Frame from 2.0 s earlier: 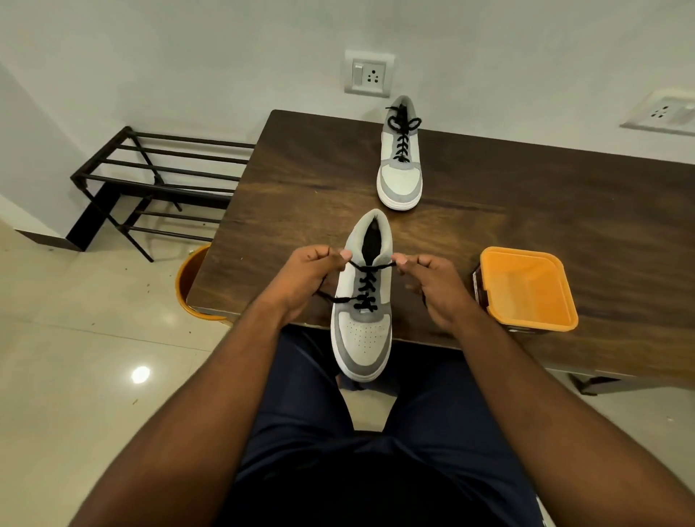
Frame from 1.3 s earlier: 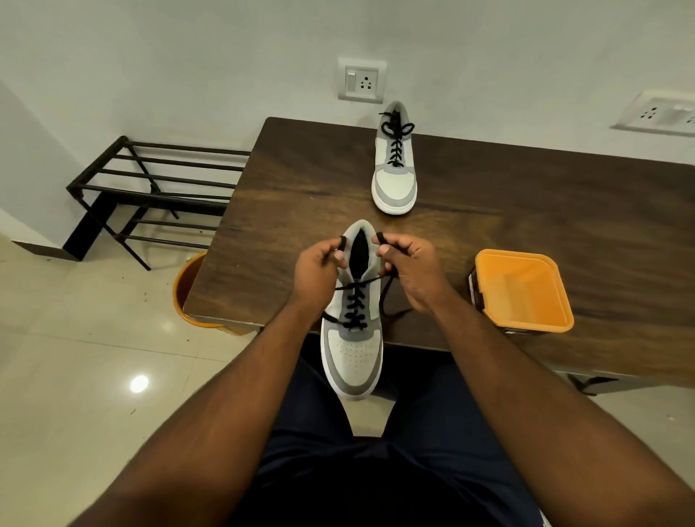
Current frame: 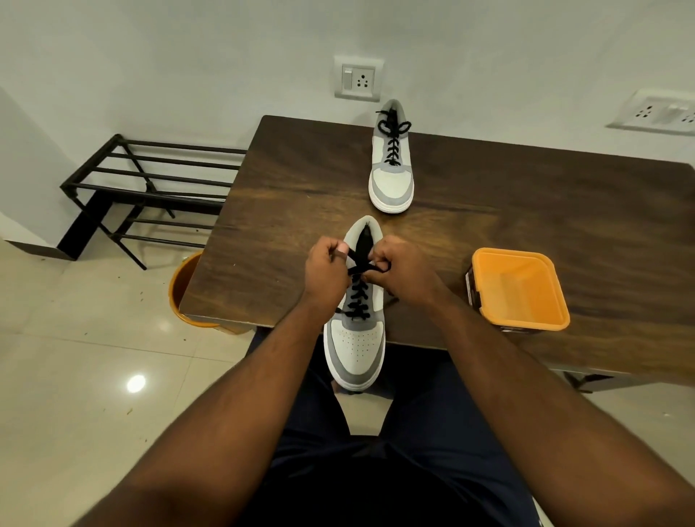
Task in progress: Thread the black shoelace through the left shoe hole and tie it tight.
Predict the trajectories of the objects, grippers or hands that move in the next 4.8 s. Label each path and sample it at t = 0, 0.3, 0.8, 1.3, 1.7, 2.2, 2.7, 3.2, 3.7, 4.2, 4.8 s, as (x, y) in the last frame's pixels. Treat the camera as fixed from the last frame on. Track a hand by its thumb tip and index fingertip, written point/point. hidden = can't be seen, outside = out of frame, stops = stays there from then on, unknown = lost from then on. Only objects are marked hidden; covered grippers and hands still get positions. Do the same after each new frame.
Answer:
black shoelace: (359, 277) (359, 281) (359, 277) (360, 284) (358, 284) (356, 286) (350, 290) (350, 290) (349, 292) (353, 274) (353, 289)
left hand: (340, 245)/(346, 251) (349, 238)/(343, 233) (361, 284)/(356, 288) (309, 298)/(302, 301) (321, 274)/(327, 280) (309, 275)/(312, 293) (309, 278)/(305, 298) (291, 271)/(289, 284) (337, 276)/(328, 286) (350, 253)/(351, 271) (355, 249)/(353, 243)
right hand: (368, 276)/(388, 268) (376, 267)/(377, 276) (368, 273)/(390, 258) (425, 256)/(435, 258) (384, 281)/(378, 273) (434, 283)/(433, 287) (415, 274)/(425, 280) (403, 281)/(400, 255) (372, 291)/(372, 285) (369, 252)/(352, 244) (363, 256)/(356, 232)

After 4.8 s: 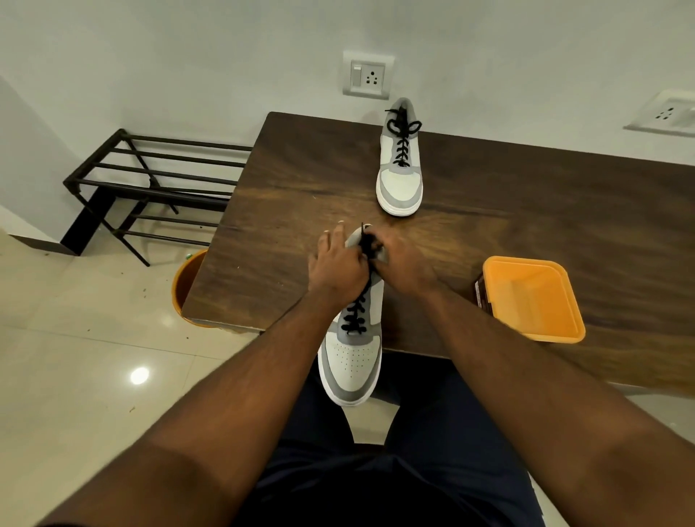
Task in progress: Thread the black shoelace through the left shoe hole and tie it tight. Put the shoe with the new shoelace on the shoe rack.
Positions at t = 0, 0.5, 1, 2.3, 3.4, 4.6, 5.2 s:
white and grey sneaker: (353, 317) (353, 317) (353, 312) (363, 141) (372, 151) (367, 141) (364, 186)
white and grey sneaker: (400, 160) (400, 160) (400, 160) (400, 139) (412, 150) (406, 145) (410, 193)
black shoelace: (359, 296) (360, 290) (358, 290) (361, 126) (371, 130) (365, 126) (365, 171)
container with orange lid: (531, 299) (531, 299) (531, 299) (531, 299) (518, 200) (505, 142) (505, 142)
left hand: (362, 254)/(360, 247) (360, 262)/(352, 263) (351, 318)/(334, 283) (356, 149)/(347, 134) (456, 232)/(452, 204) (374, 181)/(365, 156) (370, 249)/(376, 209)
right hand: (370, 261)/(363, 236) (379, 256)/(364, 245) (372, 309)/(376, 289) (386, 183)/(388, 163) (521, 218)/(507, 200) (394, 194)/(407, 162) (398, 261)/(408, 221)

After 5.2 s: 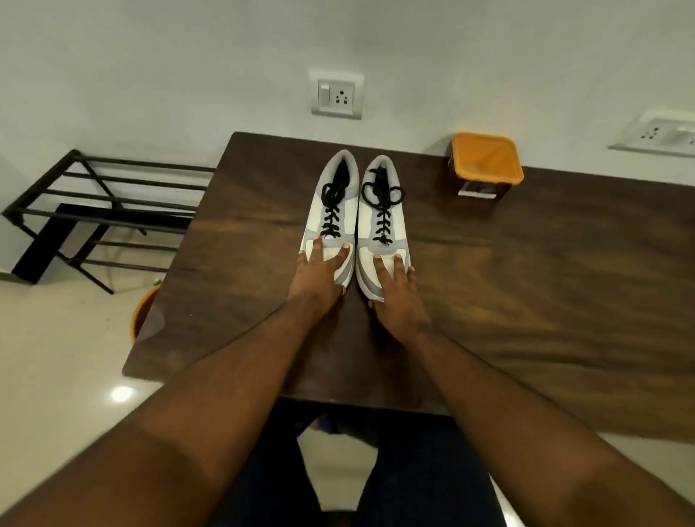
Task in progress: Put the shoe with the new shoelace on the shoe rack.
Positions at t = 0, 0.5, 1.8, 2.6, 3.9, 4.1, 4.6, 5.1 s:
white and grey sneaker: (331, 221) (318, 324) (311, 226) (373, 266) (346, 235) (281, 207) (25, 141) (118, 153)
white and grey sneaker: (382, 226) (381, 334) (315, 287) (290, 266) (285, 225) (205, 205) outside (77, 151)
black shoelace: (331, 203) (319, 300) (319, 210) (379, 250) (353, 213) (285, 178) (27, 117) (119, 140)
left hand: (340, 287)/(346, 243) (328, 395)/(292, 341) (272, 288)/(269, 247) (343, 309)/(330, 291) (288, 272)/(283, 277) (206, 250)/(206, 256) outside (57, 186)/(72, 192)
right hand: (372, 300)/(381, 256) (370, 419)/(404, 364) (381, 288)/(382, 268) (373, 304)/(364, 301) (332, 284)/(333, 276) (268, 263)/(268, 255) (9, 184)/(34, 192) (112, 191)/(116, 194)

